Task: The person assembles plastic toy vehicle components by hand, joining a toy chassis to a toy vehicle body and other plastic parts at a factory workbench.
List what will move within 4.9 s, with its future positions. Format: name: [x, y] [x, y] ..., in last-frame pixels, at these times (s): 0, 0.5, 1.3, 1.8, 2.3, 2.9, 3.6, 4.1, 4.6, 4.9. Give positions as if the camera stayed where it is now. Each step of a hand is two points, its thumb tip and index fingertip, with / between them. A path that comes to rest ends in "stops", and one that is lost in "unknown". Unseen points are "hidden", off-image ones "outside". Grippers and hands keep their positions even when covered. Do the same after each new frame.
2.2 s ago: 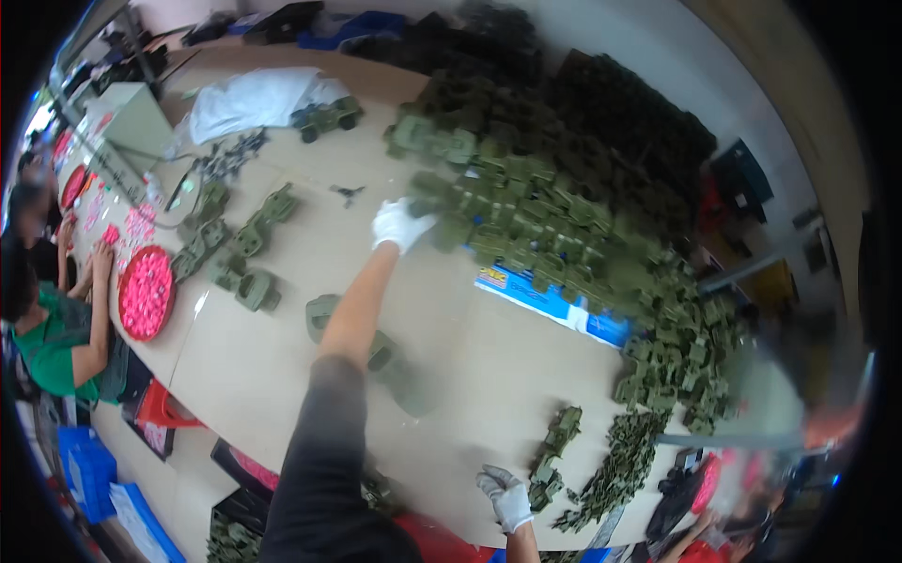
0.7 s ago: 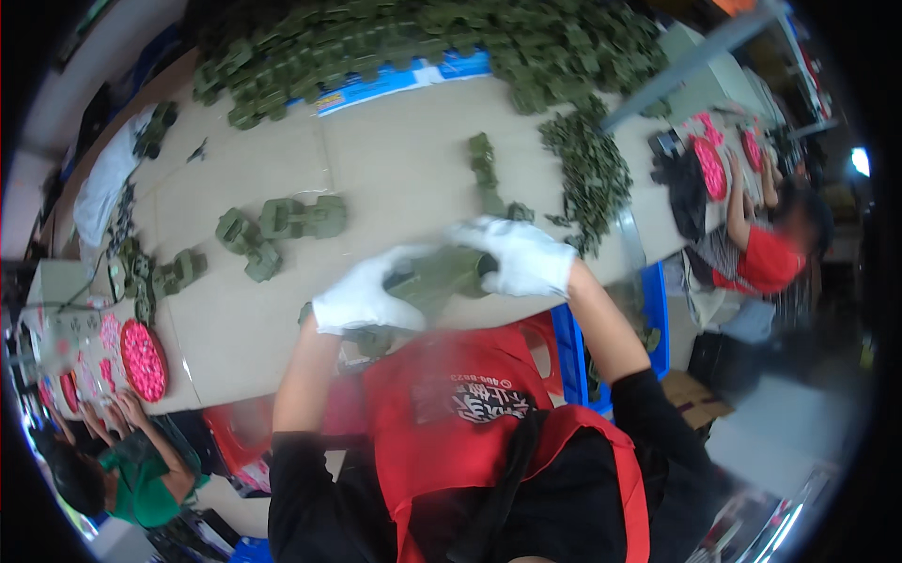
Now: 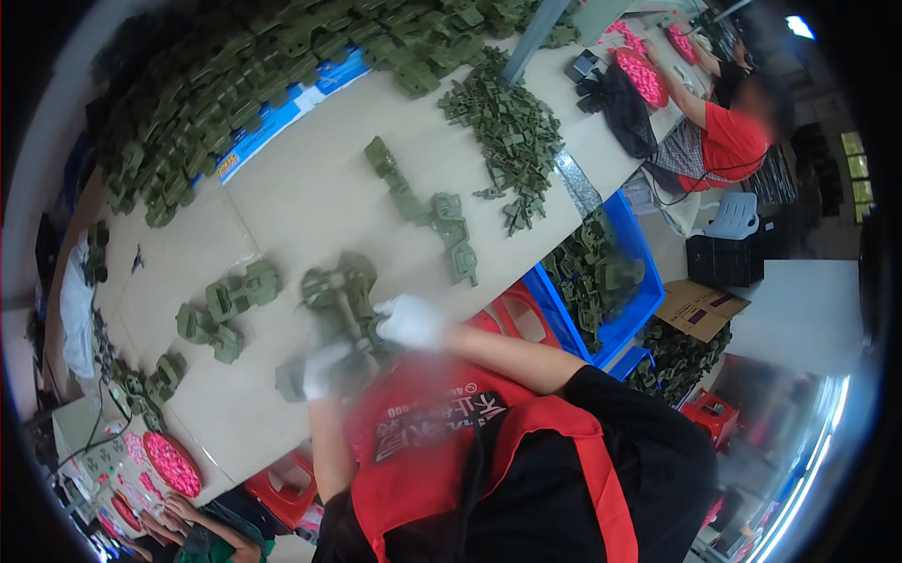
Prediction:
green toy vehicle body: [338, 312] [341, 317] [372, 317] [375, 308] [378, 330] [352, 333] [361, 345] [356, 346] [348, 343] [347, 336]
green toy chassis: [454, 236] [454, 236] [454, 236] [454, 236] [454, 236] [454, 236] [454, 236] [454, 236] [454, 236] [471, 227]
green toy chassis: [361, 284] [361, 252] stops
small green plastic part: hidden [485, 193] [384, 280] [385, 281] hidden hidden hidden hidden hidden hidden
small green plastic part: hidden hidden hidden hidden [510, 215] [411, 346] [415, 358] [402, 356] hidden hidden
left hand: [343, 354]/[327, 310] [320, 319]/[352, 297] [389, 320]/[360, 290] [404, 325]/[376, 298] [385, 334]/[386, 307] [364, 338]/[357, 313] [388, 353]/[374, 334] [392, 364]/[381, 343] [364, 345]/[355, 322] [320, 351]/[348, 314]
right hand: [384, 325]/[380, 304] [490, 205]/[492, 191] [390, 287]/[397, 274] [393, 285]/[404, 284] [487, 221]/[499, 217] [430, 341]/[418, 329] [421, 361]/[424, 344] [415, 365]/[415, 355] [417, 309]/[419, 300] [475, 212]/[477, 198]

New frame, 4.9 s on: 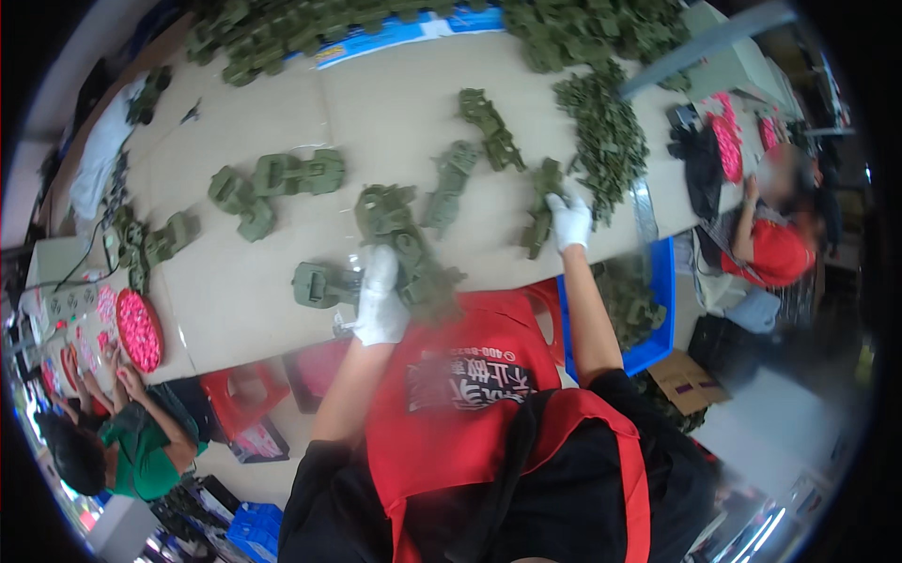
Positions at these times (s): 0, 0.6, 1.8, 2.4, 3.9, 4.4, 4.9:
green toy vehicle body: [404, 251] [390, 252] [400, 230] [382, 253] [427, 238] [455, 278] [461, 284]
green toy chassis: [541, 207] [476, 217] [422, 239] [400, 249] [434, 218] [461, 263] [466, 272]
left hand: [374, 253]/[409, 232] [332, 256]/[389, 229] [415, 258]/[407, 207] [351, 252]/[381, 199] [435, 333]/[430, 315] [462, 318]/[434, 255] [475, 321]/[445, 266]
right hand: [550, 195]/[555, 184] [503, 216]/[498, 199] [430, 227]/[418, 205] [401, 224]/[389, 205] [470, 250]/[468, 197] [471, 299]/[458, 230] [478, 308]/[458, 239]

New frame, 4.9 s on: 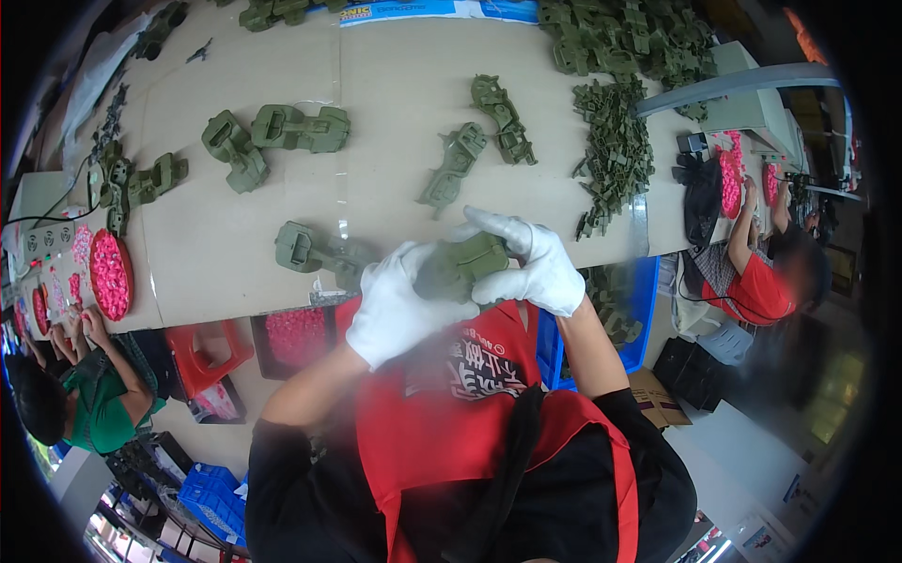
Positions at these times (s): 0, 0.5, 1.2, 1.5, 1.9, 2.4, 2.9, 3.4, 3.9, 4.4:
green toy vehicle body: [458, 267] [460, 255] [409, 283] [408, 286] [417, 281] [449, 205] [448, 217] [204, 54] [232, 16] [230, 16]
green toy chassis: [467, 256] [459, 239] [411, 274] [411, 277] [422, 273] [462, 202] [455, 216] [217, 60] [241, 23] hidden
left hand: [467, 308]/[442, 247] [411, 284]/[381, 210] [413, 312]/[393, 254] [424, 308]/[401, 254] [428, 301]/[411, 248] [457, 260]/[398, 188] [449, 292]/[424, 232] [239, 71]/[212, 84] [216, 28]/[204, 34] [218, 51]/[210, 47]
right hand: [473, 294]/[463, 220] [508, 233]/[504, 196] [412, 302]/[409, 258] [426, 298]/[415, 267] [432, 330]/[417, 244] [439, 215]/[437, 175] [447, 221]/[440, 168] [474, 189]/[471, 184] [497, 220]/[481, 203] [476, 220]/[478, 217]

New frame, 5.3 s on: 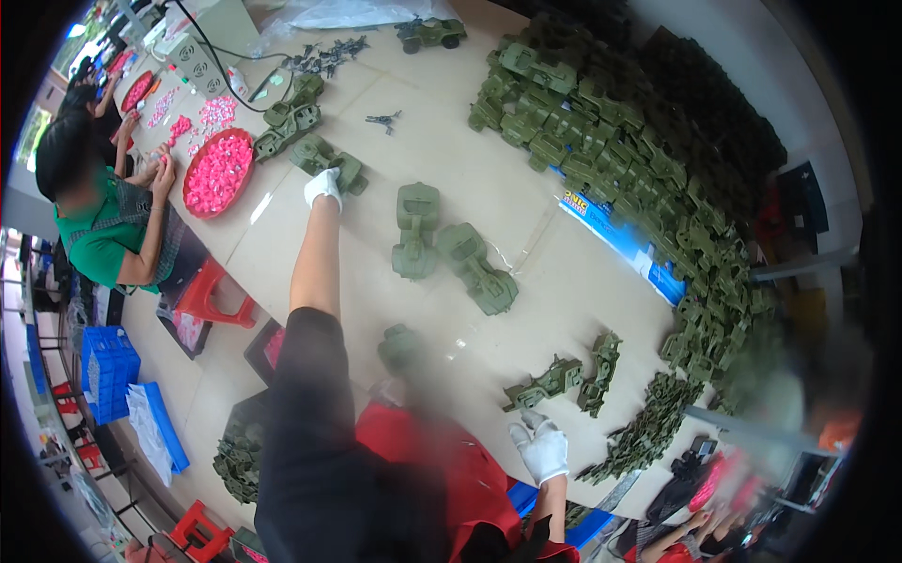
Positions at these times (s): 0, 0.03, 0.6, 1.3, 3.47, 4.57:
green toy vehicle body: [331, 165] [331, 166] [526, 367] [517, 419] [527, 432] [507, 432]
green toy chassis: hidden hidden [511, 382] [562, 434] [562, 419] [562, 419]
left hand: [330, 165]/[322, 173] [327, 166]/[321, 172] [497, 406]/[500, 369] [491, 463]/[520, 426] [532, 461]/[542, 425] [511, 446]/[519, 425]
right hand: [514, 428]/[525, 414] [514, 429]/[525, 414] [506, 415]/[528, 390] [548, 452]/[551, 444] [554, 443]/[560, 443] [547, 453]/[552, 440]

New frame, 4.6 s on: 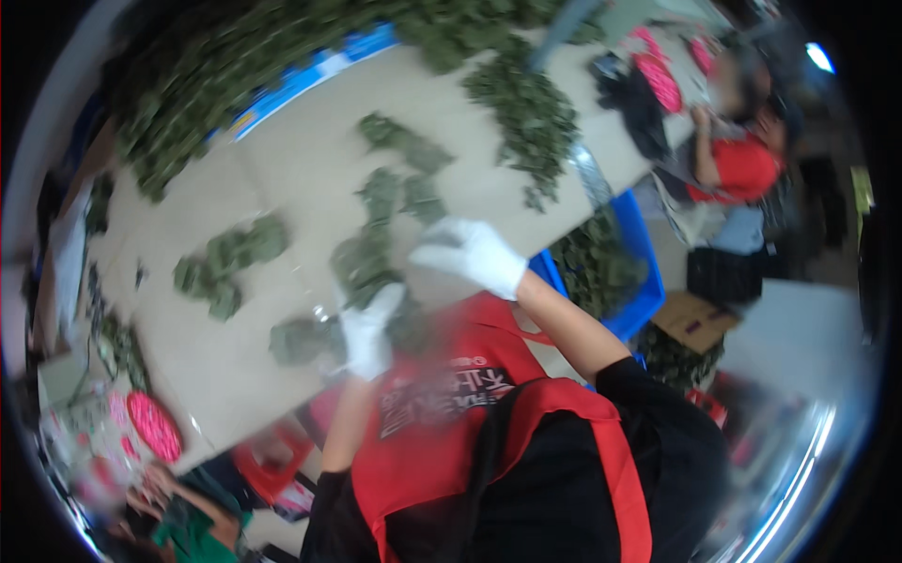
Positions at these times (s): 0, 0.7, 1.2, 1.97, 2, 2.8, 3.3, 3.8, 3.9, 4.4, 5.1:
green toy vehicle body: [378, 289] [384, 278] [385, 303] [370, 280] [370, 279] [351, 285] [354, 284] [354, 297] [351, 297] [349, 285] [391, 306]
green toy chassis: [424, 201] [424, 201] [424, 201] [424, 201] [424, 201] [433, 212] [405, 269] [380, 295] [376, 294] [365, 281] [396, 296]
left hand: [393, 291]/[382, 270] [391, 277]/[394, 264] [391, 289]/[398, 304] [404, 302]/[391, 274] [406, 303]/[392, 275] [368, 287]/[363, 264] [325, 304]/[374, 273] [319, 326]/[371, 266] [321, 327]/[365, 264] [356, 283]/[354, 238] [401, 342]/[358, 275]
right hand: [420, 257]/[423, 240] [499, 213]/[507, 210] [479, 253]/[480, 252] [433, 309]/[441, 303] [432, 312]/[440, 304] [438, 213]/[457, 201] [413, 250]/[402, 223] [391, 270]/[374, 249] [386, 272]/[372, 249] [370, 260]/[351, 229] [415, 337]/[377, 283]

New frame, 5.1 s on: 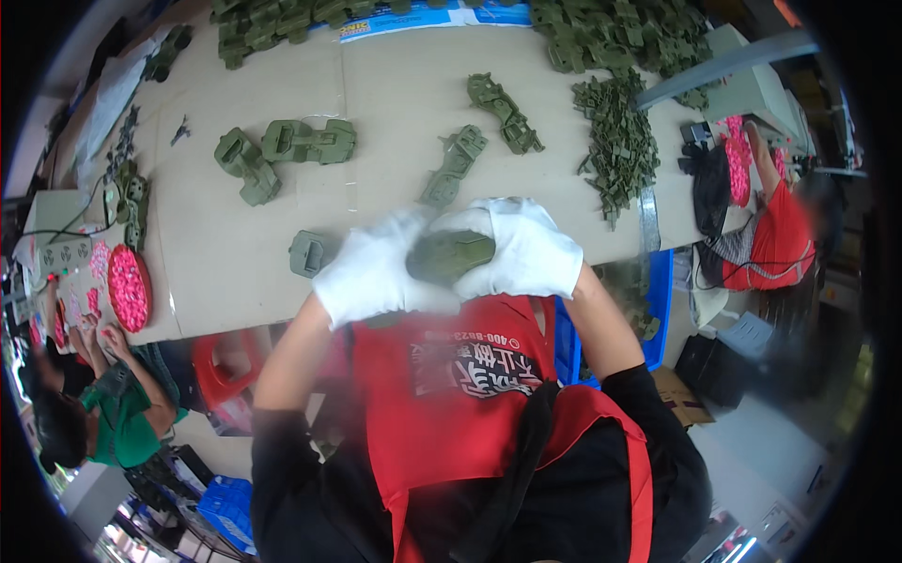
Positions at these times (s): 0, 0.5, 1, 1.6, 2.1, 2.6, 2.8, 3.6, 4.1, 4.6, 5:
green toy vehicle body: [450, 256] [459, 269] [453, 257] [435, 291] [447, 272] [423, 183] [438, 139] [463, 28] [503, 45] stops
green toy chassis: [457, 249] [466, 257] [448, 240] [439, 284] [450, 268] [427, 185] [441, 143] [462, 32] hidden hidden hidden
left hand: [443, 295]/[427, 213] [471, 300]/[452, 262] [427, 289]/[398, 237] [439, 311]/[428, 268] [450, 296]/[428, 243] [463, 263]/[431, 208] [430, 200]/[411, 171] [438, 21]/[451, 31] [494, 48]/[467, 50] [512, 64]/[508, 62] [497, 47]/[482, 29]
right hand: [462, 294]/[445, 228] [477, 283]/[461, 237] [524, 239]/[517, 206] [444, 297]/[424, 257] [449, 304]/[426, 246] [399, 181]/[414, 134] [434, 128]/[448, 110] [526, 194]/[549, 187] [538, 191]/[554, 181] [555, 72]/[569, 76] [559, 44]/[556, 30]

